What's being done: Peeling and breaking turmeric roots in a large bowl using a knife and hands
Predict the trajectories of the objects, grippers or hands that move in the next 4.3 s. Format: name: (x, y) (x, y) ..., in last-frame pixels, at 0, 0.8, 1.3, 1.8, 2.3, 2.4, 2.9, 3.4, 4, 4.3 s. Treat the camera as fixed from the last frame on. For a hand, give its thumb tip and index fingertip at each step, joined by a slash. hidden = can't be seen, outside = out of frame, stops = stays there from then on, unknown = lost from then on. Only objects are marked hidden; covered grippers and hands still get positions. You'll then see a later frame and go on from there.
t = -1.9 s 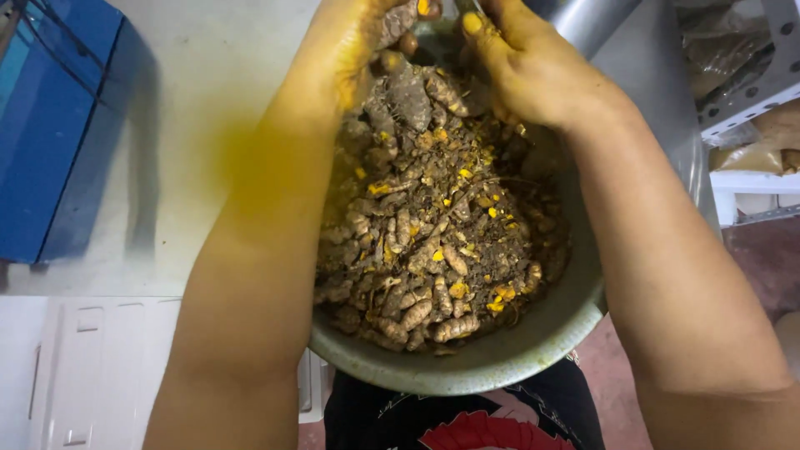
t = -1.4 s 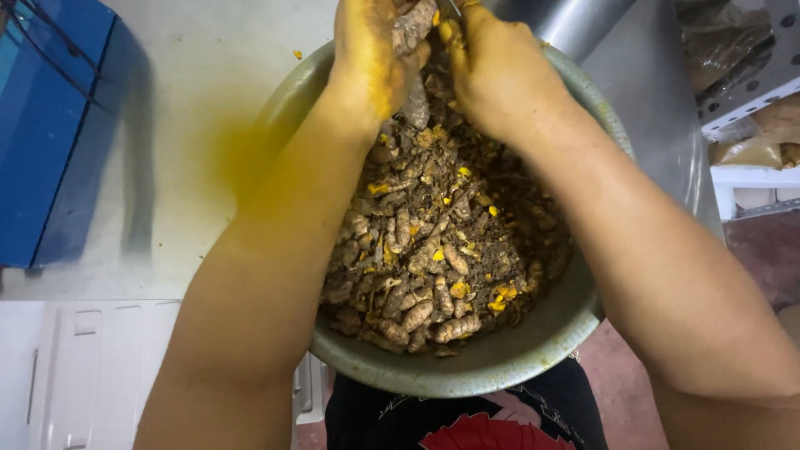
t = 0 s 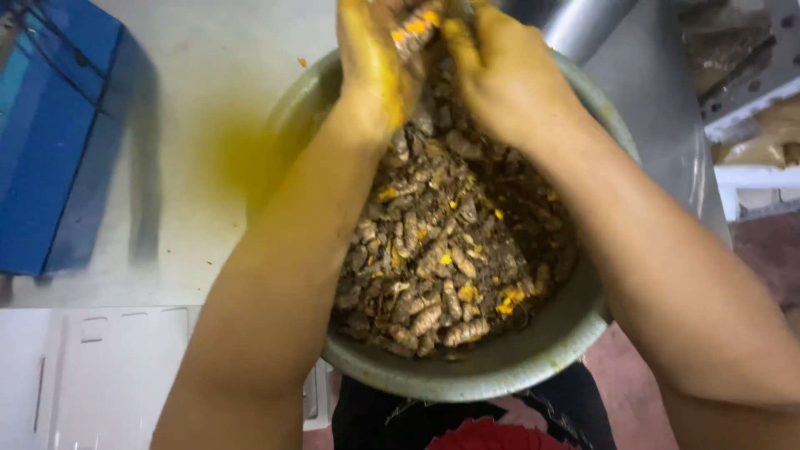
turmeric root: hidden (404, 8) (405, 24) (403, 8) (403, 8) (409, 3) (404, 3) (400, 2) outside outside
small knife: (464, 13) outside (414, 2) (406, 9) outside outside (413, 13) (398, 33) (403, 27) (406, 42)
right hand: (439, 33)/(444, 24) (430, 21)/(442, 22) (437, 38)/(446, 21) (424, 46)/(441, 35) (417, 16)/(442, 2) (428, 31)/outside (435, 49)/(438, 41) (424, 64)/(430, 38) (410, 57)/(426, 65) (411, 67)/(433, 66)

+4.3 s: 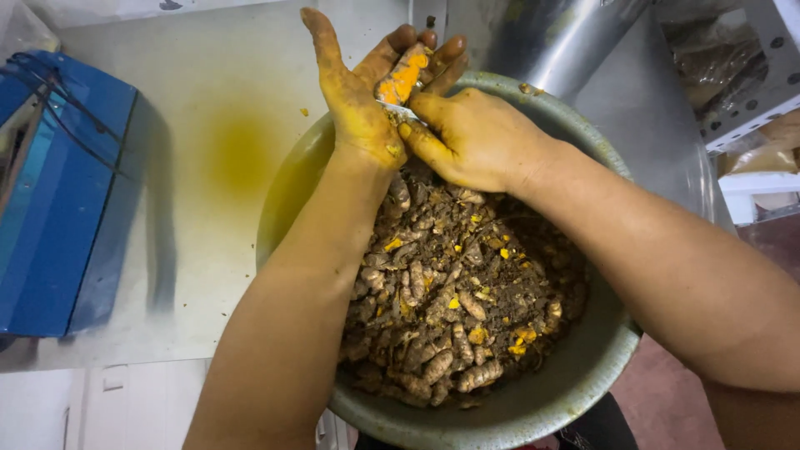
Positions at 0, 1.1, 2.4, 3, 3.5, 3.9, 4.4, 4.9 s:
turmeric root: (404, 75) (408, 70) (418, 66) (417, 64) (419, 67) (413, 74) (400, 61) (412, 76)
small knife: (400, 112) (427, 59) (397, 81) (409, 83) (410, 64) (399, 93) (433, 62) (440, 26)
left hand: (304, 18)/(404, 44) (354, 21)/(437, 26) (366, 23)/(436, 29) (356, 29)/(430, 28) (350, 24)/(438, 26) (339, 25)/(424, 35) (340, 6)/(417, 15) (367, 9)/(442, 27)
right hand: (406, 135)/(427, 130) (426, 86)/(437, 111) (411, 113)/(422, 132) (417, 94)/(434, 116) (415, 96)/(427, 112) (410, 115)/(423, 142) (408, 89)/(437, 91) (446, 48)/(461, 80)

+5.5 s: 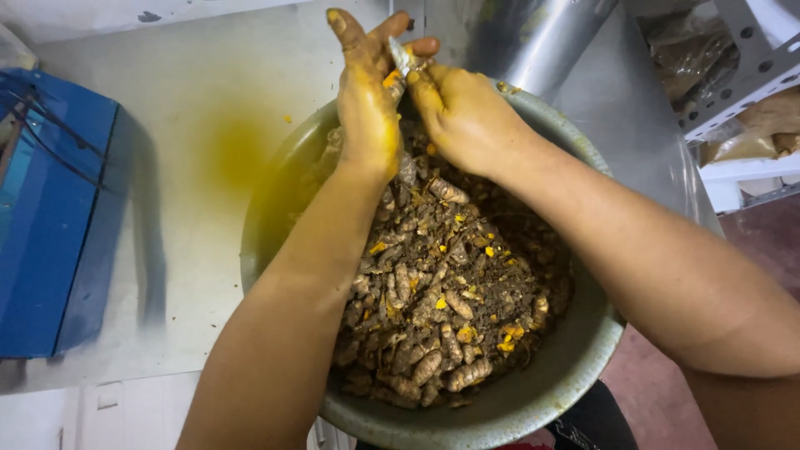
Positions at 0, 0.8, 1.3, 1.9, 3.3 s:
small knife: (402, 59) (400, 69) (412, 57) (393, 57) (390, 86)
left hand: (333, 24)/(410, 15) (333, 24)/(411, 22) (341, 23)/(414, 19) (322, 28)/(401, 14) (289, 23)/(394, 19)
right hand: (409, 82)/(426, 119) (409, 87)/(427, 129) (416, 77)/(420, 94) (408, 84)/(417, 122) (391, 105)/(413, 129)

